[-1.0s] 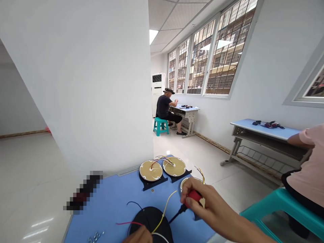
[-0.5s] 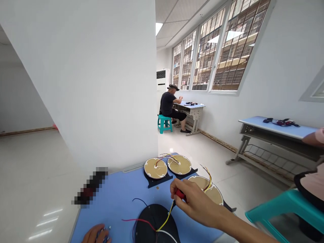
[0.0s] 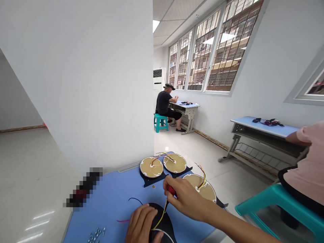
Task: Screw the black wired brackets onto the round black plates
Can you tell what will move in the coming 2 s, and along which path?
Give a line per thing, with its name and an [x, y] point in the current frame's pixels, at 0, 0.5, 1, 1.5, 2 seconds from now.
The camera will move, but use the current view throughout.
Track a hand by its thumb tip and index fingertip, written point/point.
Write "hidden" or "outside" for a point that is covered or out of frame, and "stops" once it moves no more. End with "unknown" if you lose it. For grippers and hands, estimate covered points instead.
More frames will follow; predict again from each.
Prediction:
red-handled screwdriver: [168, 197] [169, 205] [169, 197] [168, 201] [170, 200]
left hand: [159, 227]/[158, 212] [164, 230]/[161, 209] [159, 213]/[162, 210] [158, 210]/[163, 211] [159, 210]/[164, 211]
right hand: [170, 191]/[166, 191] [171, 207]/[168, 203] [165, 193]/[167, 186] [169, 202]/[161, 194] [171, 196]/[164, 194]

